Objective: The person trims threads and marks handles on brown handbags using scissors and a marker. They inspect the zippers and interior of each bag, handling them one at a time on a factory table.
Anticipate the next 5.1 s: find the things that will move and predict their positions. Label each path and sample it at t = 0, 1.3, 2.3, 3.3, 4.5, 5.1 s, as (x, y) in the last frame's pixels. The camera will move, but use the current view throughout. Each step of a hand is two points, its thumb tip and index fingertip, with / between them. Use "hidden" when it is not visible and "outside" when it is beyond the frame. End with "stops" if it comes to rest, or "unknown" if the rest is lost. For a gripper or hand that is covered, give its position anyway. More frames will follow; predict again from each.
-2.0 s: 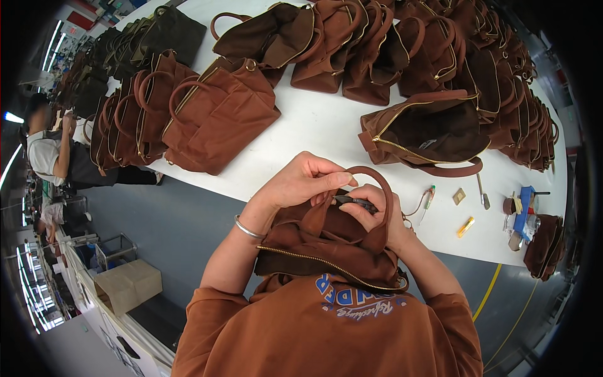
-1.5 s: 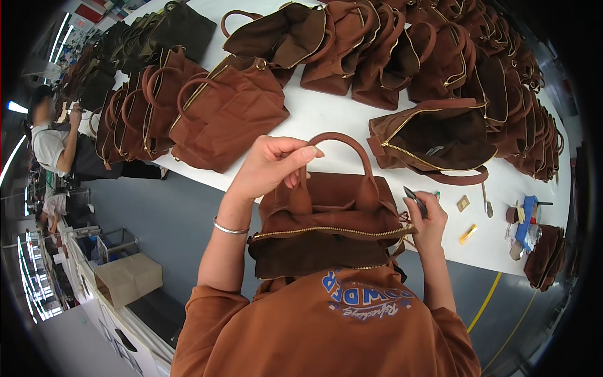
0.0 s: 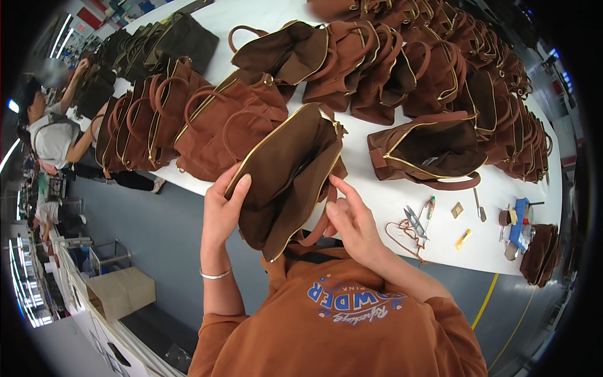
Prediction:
brown handbag with gold zipper: (287, 181) (298, 163) (300, 165) (309, 159) (307, 163) (294, 168)
left hand: (249, 178)/(246, 161) (241, 173)/(238, 161) (331, 100)/(333, 107) (264, 162)/(266, 151) (265, 208)/(269, 189) (246, 212)/(256, 204)
right hand: (330, 208)/(335, 181) (364, 93)/(369, 86) (348, 116)/(360, 94) (376, 107)/(371, 97) (357, 164)/(371, 122) (348, 120)/(345, 122)

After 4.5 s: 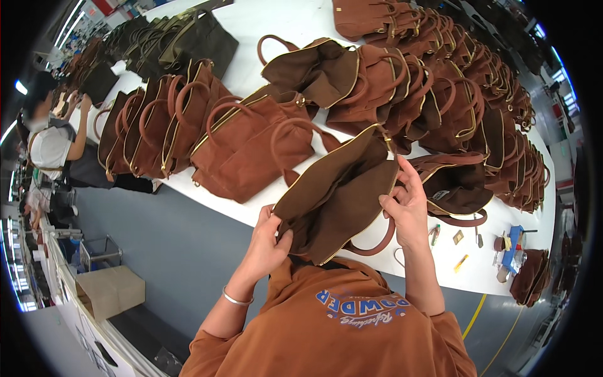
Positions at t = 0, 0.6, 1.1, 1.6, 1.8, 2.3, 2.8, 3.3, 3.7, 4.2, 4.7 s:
brown handbag with gold zipper: (334, 193) (320, 196) (325, 191) (327, 191) (325, 192) (322, 195) (325, 194) stops
left hand: (287, 234)/(292, 214) (268, 236)/(278, 229) (276, 216)/(277, 192) (307, 164)/(309, 144) (334, 136)/(335, 131) (366, 133)/(365, 136) (362, 137)/(366, 130) (366, 137)/(376, 123) (363, 129)/(372, 124) (366, 132)/(372, 131) (360, 149)/(372, 127)
right hand: (383, 199)/(398, 158) (377, 153)/(370, 153) (385, 159)/(381, 149) (380, 153)/(393, 138) (383, 147)/(400, 130) (386, 142)/(388, 129) (392, 139)/(391, 126) (399, 134)/(397, 125) (375, 147)/(368, 141) (392, 146)/(376, 146) (386, 147)/(390, 130)

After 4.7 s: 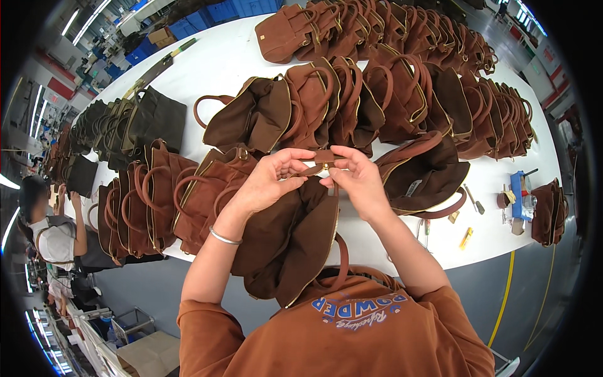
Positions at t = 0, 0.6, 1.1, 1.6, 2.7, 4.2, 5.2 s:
brown handbag with gold zipper: (290, 238) (291, 237) (293, 238) (294, 234) (188, 76) (197, 90) (197, 90)
left hand: (305, 183)/(311, 156) (301, 182)/(311, 160) (299, 180)/(310, 158) (265, 229)/(263, 206) (115, 63)/(123, 54) (268, 82)/(264, 84) (253, 87)/(255, 80)
right hand: (331, 170)/(333, 149) (336, 173)/(330, 162) (328, 191)/(324, 171) (329, 191)/(326, 172) (374, 174)/(372, 158) (307, 206)/(302, 201) (303, 210)/(298, 206)

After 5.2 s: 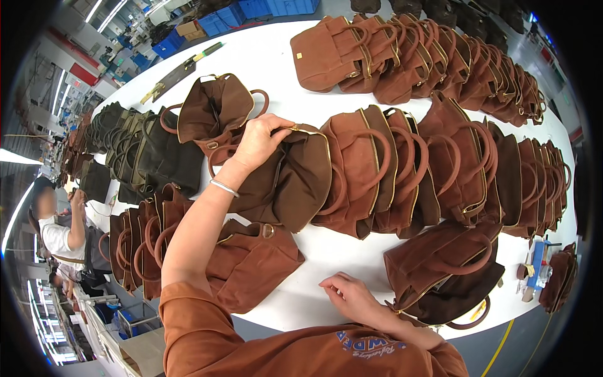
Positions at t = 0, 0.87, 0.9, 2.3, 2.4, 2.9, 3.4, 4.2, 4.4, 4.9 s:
brown handbag with gold zipper: (252, 264) (252, 264) (252, 264) (259, 261) (262, 259) (257, 269) (260, 273) (271, 290) (264, 294) (229, 286)
brown handbag with gold zipper: (283, 179) (273, 185) stops
left hand: (287, 133)/(290, 124) (199, 271)/(189, 256) (204, 276)/(190, 260) (224, 329)/(215, 323) (213, 323)/(207, 311) (203, 317)/(201, 305) (196, 298)/(194, 282) (239, 310)/(240, 283) (226, 309)/(223, 282) (199, 298)/(195, 276)
right hand: (330, 290)/(325, 286) (307, 307)/(301, 301) (305, 308)/(299, 301) (305, 302)/(302, 291) (310, 304)/(306, 292) (309, 311)/(305, 300) (314, 314)/(306, 302) (241, 294)/(234, 282) (255, 261)/(252, 258) (301, 213)/(298, 211)

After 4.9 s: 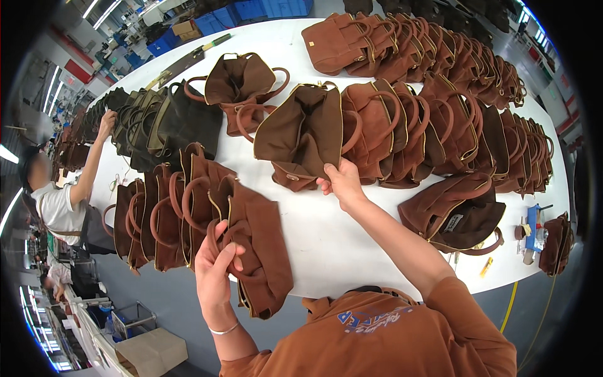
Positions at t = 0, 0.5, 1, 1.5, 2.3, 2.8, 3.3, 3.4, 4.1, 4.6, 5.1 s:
brown handbag with gold zipper: (253, 247) (256, 247) (255, 250) (254, 252) (270, 269) (278, 287) (288, 280) (288, 281) (269, 289) (285, 268) (264, 254)
brown handbag with gold zipper: (301, 135) (323, 210) (327, 220) (331, 259) (344, 279) (351, 267) (328, 267) (328, 268) (331, 303) (343, 265) (317, 241)
left hand: (232, 246)/(226, 225) (223, 236)/(222, 221) (222, 244)/(217, 225) (225, 246)/(217, 226) (271, 259)/(252, 226) (286, 275)/(274, 238) (301, 262)/(289, 233) (299, 264)/(289, 235) (284, 314)/(265, 261) (306, 266)/(297, 227) (271, 250)/(255, 221)
right hand: (326, 165)/(322, 164) (366, 221)/(357, 215) (371, 188)/(367, 183) (411, 225)/(392, 201) (479, 235)/(455, 205) (465, 223)/(451, 193) (307, 296)/(316, 268) (315, 290)/(321, 267) (307, 300)/(296, 305) (329, 233)/(324, 224) (407, 118)/(395, 113)

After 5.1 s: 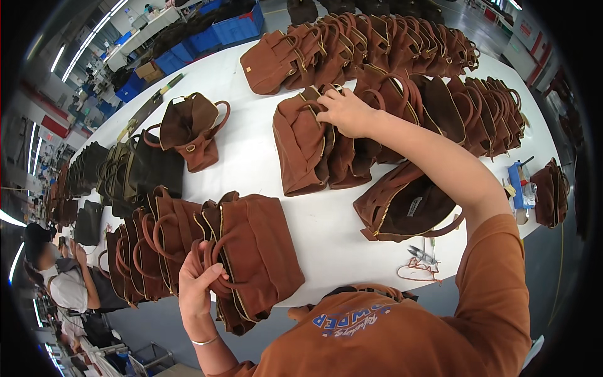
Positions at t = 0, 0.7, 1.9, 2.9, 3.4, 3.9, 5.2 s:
brown handbag with gold zipper: (226, 271) (234, 272) (249, 270) (244, 272) (223, 252) (233, 243) (244, 256)
brown handbag with gold zipper: (259, 253) (249, 234) (273, 240) (266, 241) (248, 237) (270, 231) (276, 235)
brown handbag with gold zipper: (301, 143) (300, 143) (277, 193) (274, 202) (283, 205) (298, 218) (304, 217)
brown handbag with gold zipper: (349, 151) (349, 151) (349, 151) (349, 137) (316, 146) (297, 170) (274, 163)
left hand: (220, 266)/(208, 244) (203, 253)/(210, 248) (220, 210)/(214, 203) (219, 216)/(209, 205) (229, 208)/(215, 191) (239, 184)/(229, 172) (227, 172)/(239, 172)
right hand: (337, 118)/(325, 117) (325, 115)/(314, 113) (243, 222)/(233, 203) (352, 98)/(352, 88) (320, 85)/(308, 87) (251, 160)/(253, 147) (230, 209)/(236, 209)

